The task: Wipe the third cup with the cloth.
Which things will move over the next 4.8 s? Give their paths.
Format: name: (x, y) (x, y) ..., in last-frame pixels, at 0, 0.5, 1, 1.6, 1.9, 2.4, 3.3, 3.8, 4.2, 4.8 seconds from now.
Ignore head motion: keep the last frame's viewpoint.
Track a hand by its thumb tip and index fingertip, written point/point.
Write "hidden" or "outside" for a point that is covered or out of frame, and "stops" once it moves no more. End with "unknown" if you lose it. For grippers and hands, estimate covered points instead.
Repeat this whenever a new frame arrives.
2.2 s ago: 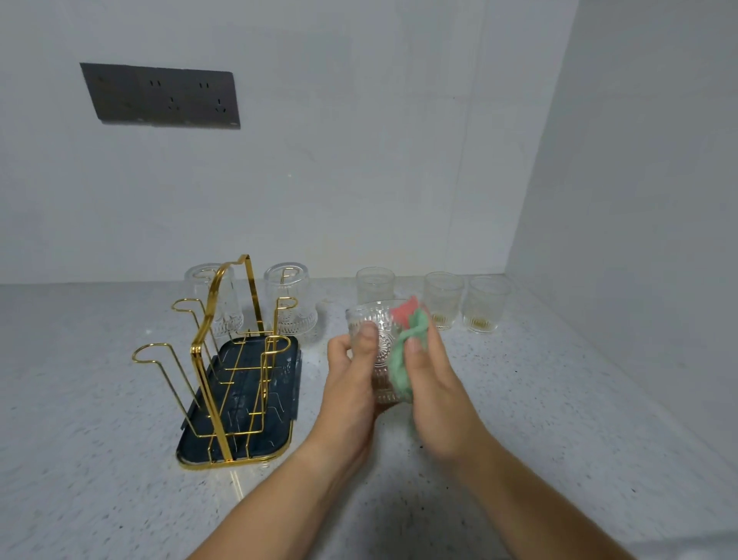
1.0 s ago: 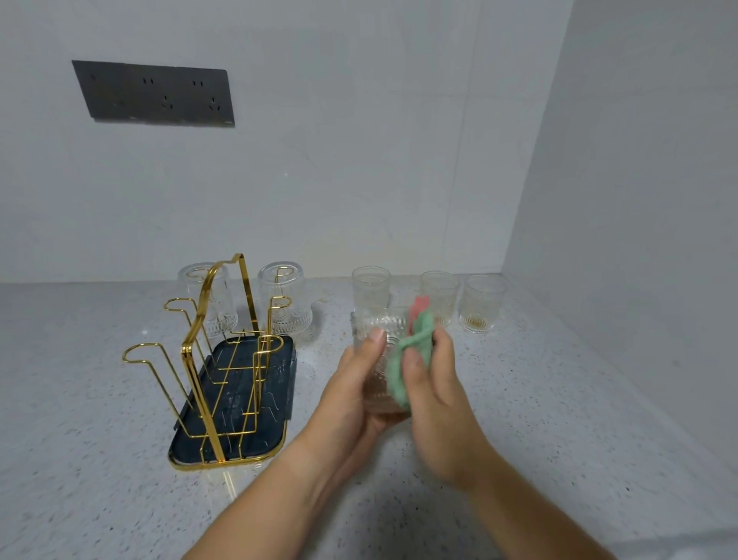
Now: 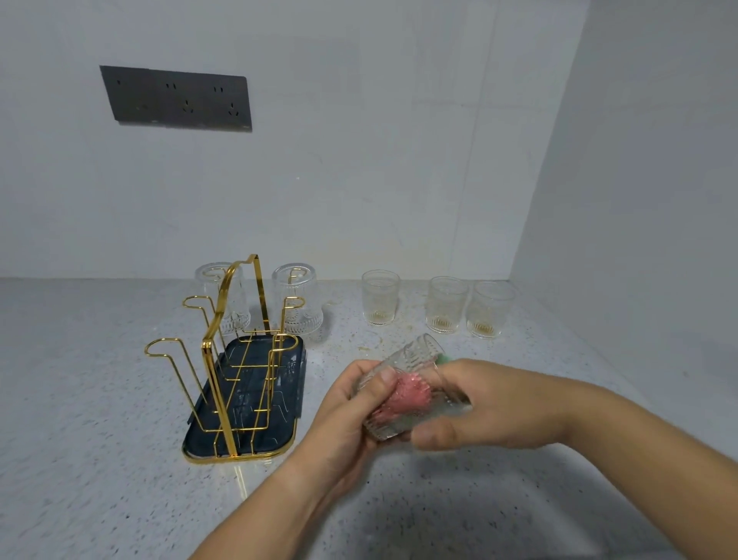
clear embossed glass cup: (413, 390) (402, 405) (420, 381) (406, 396) (410, 390) (409, 391) (411, 399) (398, 395) (396, 390) (393, 392)
green and pink cloth: (409, 394) (401, 405) (417, 387) (404, 405) (404, 399) (406, 396) (406, 409) (417, 395) (430, 378) (425, 389)
left hand: (413, 377)/(399, 381) (406, 376)/(393, 391) (406, 350)/(428, 378) (392, 353)/(422, 397) (397, 358)/(408, 376) (389, 345)/(428, 408) (408, 357)/(411, 399) (384, 365)/(412, 387) (378, 356)/(399, 374) (382, 352)/(409, 383)
right hand: (405, 434)/(380, 413) (396, 435)/(370, 413) (413, 388)/(391, 386) (390, 465)/(374, 435) (403, 391)/(380, 411) (402, 417)/(375, 417) (398, 437)/(377, 437) (415, 436)/(395, 397) (472, 430)/(412, 368) (451, 400)/(397, 381)

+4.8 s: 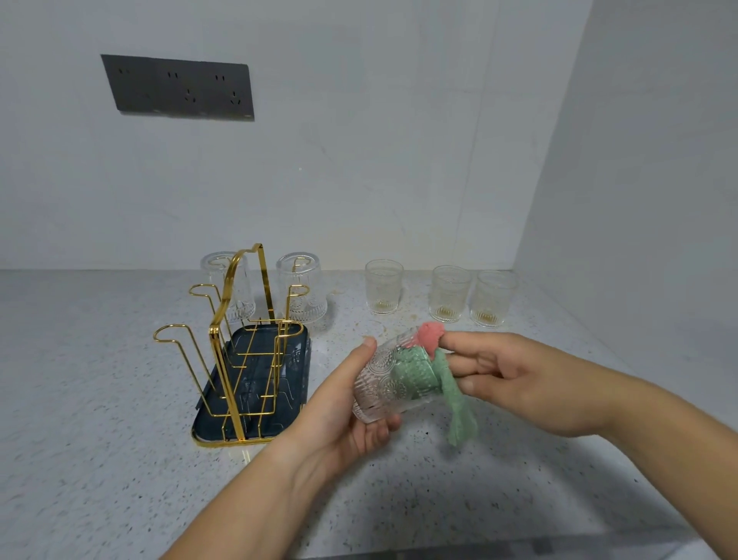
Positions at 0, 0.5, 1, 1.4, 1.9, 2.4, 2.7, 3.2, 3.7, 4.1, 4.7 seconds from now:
clear embossed glass cup: (397, 376) (401, 377) (413, 370) (412, 377) (418, 361) (424, 376) (419, 385) (420, 392) (418, 377) (422, 392) (411, 385)
green and pink cloth: (429, 372) (423, 380) (431, 370) (421, 379) (429, 366) (447, 379) (429, 395) (427, 404) (431, 386) (449, 393) (471, 351)
left hand: (386, 337)/(412, 368) (392, 336)/(431, 373) (430, 383)/(394, 348) (394, 331)/(434, 380) (401, 318)/(413, 356) (425, 349)/(407, 355) (408, 339)/(436, 403) (405, 345)/(436, 420) (419, 342)/(430, 373) (450, 409)/(443, 380) (401, 355)/(437, 389)
right hand: (454, 383)/(401, 364) (423, 369)/(446, 397) (438, 318)/(410, 352) (424, 367)/(444, 398) (439, 337)/(426, 374) (453, 331)/(414, 365) (441, 390)/(453, 428) (439, 401)/(455, 438) (438, 357)/(425, 403) (443, 359)/(461, 400) (493, 328)/(460, 339)

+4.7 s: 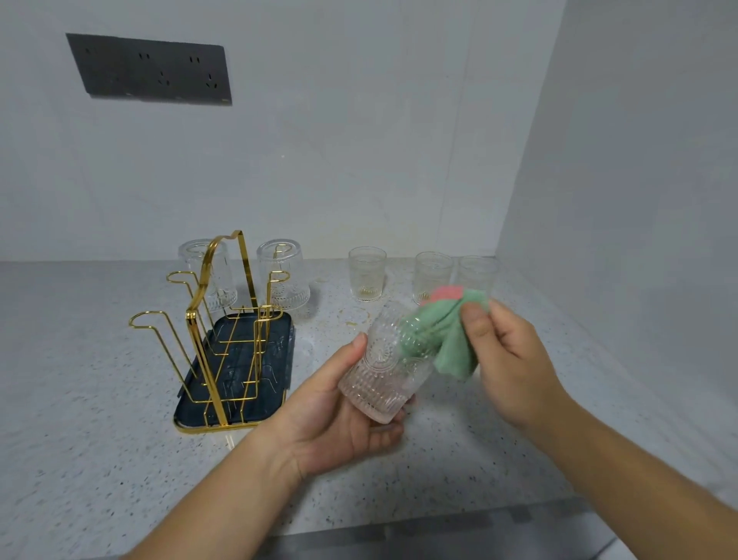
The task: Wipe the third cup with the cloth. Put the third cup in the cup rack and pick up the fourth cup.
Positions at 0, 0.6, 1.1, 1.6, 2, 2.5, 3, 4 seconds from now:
clear embossed glass cup: (389, 364) (374, 334) (350, 322) (370, 321) (383, 341) (376, 341) (390, 367) (341, 279)
green and pink cloth: (446, 329) (421, 337) (391, 375) (406, 378) (426, 366) (438, 388) (452, 379) hidden
left hand: (377, 334)/(414, 367) (400, 324)/(399, 302) (380, 305)/(359, 291) (408, 316)/(379, 301) (423, 335)/(384, 314) (408, 352)/(379, 318) (420, 381)/(393, 346) (355, 297)/(310, 237)
right hand: (466, 306)/(436, 318) (429, 313)/(392, 311) (446, 330)/(382, 324) (446, 338)/(381, 331) (440, 337)/(386, 329) (455, 343)/(423, 354) (455, 392)/(446, 392) (388, 265)/(336, 268)

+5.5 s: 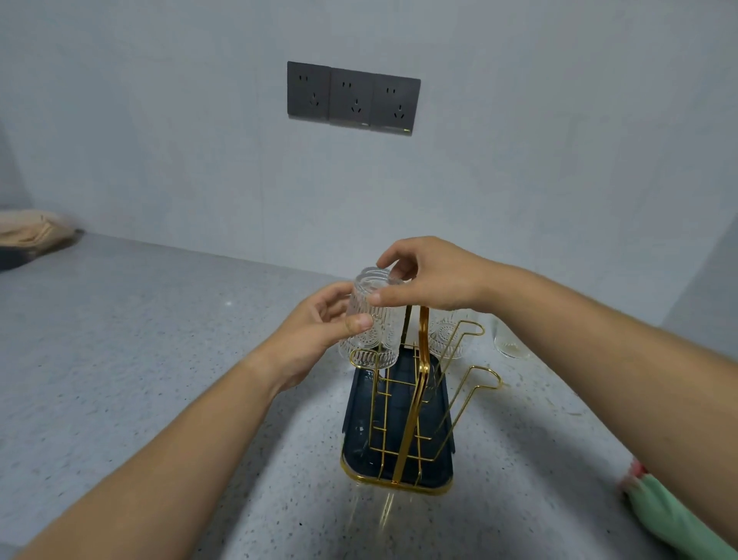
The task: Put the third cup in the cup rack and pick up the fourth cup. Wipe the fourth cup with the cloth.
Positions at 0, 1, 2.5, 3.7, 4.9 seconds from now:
clear embossed glass cup: (375, 322) (371, 340) stops
green and pink cloth: (675, 516) (675, 516) (675, 516) (675, 516) outside
clear embossed glass cup: (536, 329) (536, 329) (536, 329) (635, 440) (658, 540)
left hand: (371, 325)/(368, 292) (369, 347)/(365, 305) (532, 316)/(523, 321) (637, 418)/(614, 404) outside/(643, 485)
right hand: (367, 298)/(377, 266) (365, 291)/(375, 271) (553, 347)/(563, 327) (671, 431)/(652, 412) outside

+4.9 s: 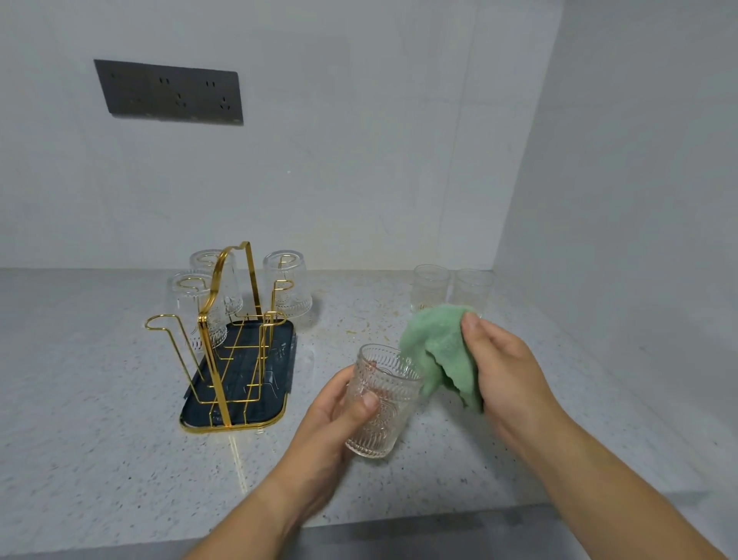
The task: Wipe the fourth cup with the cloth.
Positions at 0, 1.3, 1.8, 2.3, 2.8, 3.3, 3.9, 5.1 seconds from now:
green and pink cloth: (443, 350) (380, 346) (406, 332) (405, 326) (402, 319) (408, 322) (399, 340) (397, 366)
clear embossed glass cup: (382, 401) (372, 382) (376, 368) (376, 369) (374, 375) (380, 365) (370, 363) (365, 350)
left hand: (391, 403)/(386, 370) (354, 355)/(396, 356) (353, 347)/(394, 347) (359, 333)/(387, 338) (362, 346)/(399, 349) (379, 338)/(388, 343) (370, 329)/(382, 336) (375, 313)/(366, 326)
right hand: (465, 315)/(433, 332) (389, 378)/(369, 338) (406, 346)/(410, 302) (402, 356)/(408, 308) (398, 348)/(403, 304) (410, 344)/(411, 305) (394, 356)/(402, 307) (386, 385)/(396, 329)

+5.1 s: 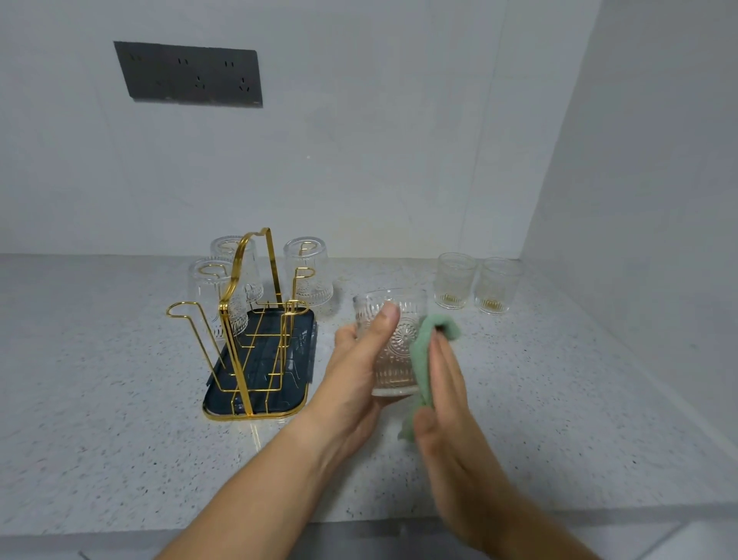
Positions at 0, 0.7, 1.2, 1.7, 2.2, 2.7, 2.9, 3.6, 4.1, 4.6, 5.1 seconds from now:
green and pink cloth: (426, 360) (433, 347) (445, 352) (436, 329) (439, 408) (419, 419) (415, 397) (422, 404) (415, 398) (417, 406) (409, 400)
clear embossed glass cup: (391, 342) (397, 346) (404, 358) (415, 373) (435, 396) (429, 408) (427, 397) (435, 393) (428, 403) stops
left hand: (404, 304)/(391, 316) (410, 314)/(404, 328) (431, 358)/(413, 348) (426, 376)/(433, 350) (433, 385)/(431, 374) (431, 365)/(436, 383) (419, 353)/(449, 386) (409, 344)/(456, 423) (415, 352)/(436, 412) (411, 359)/(427, 431) (407, 356)/(428, 414)
right hand: (417, 382)/(425, 321) (425, 388)/(435, 322) (446, 372)/(442, 319) (453, 324)/(426, 320) (439, 467)/(396, 413) (417, 468)/(389, 429) (421, 440)/(402, 430) (425, 427)/(415, 437) (422, 447)/(407, 441) (422, 461)/(410, 444) (416, 455)/(394, 424)

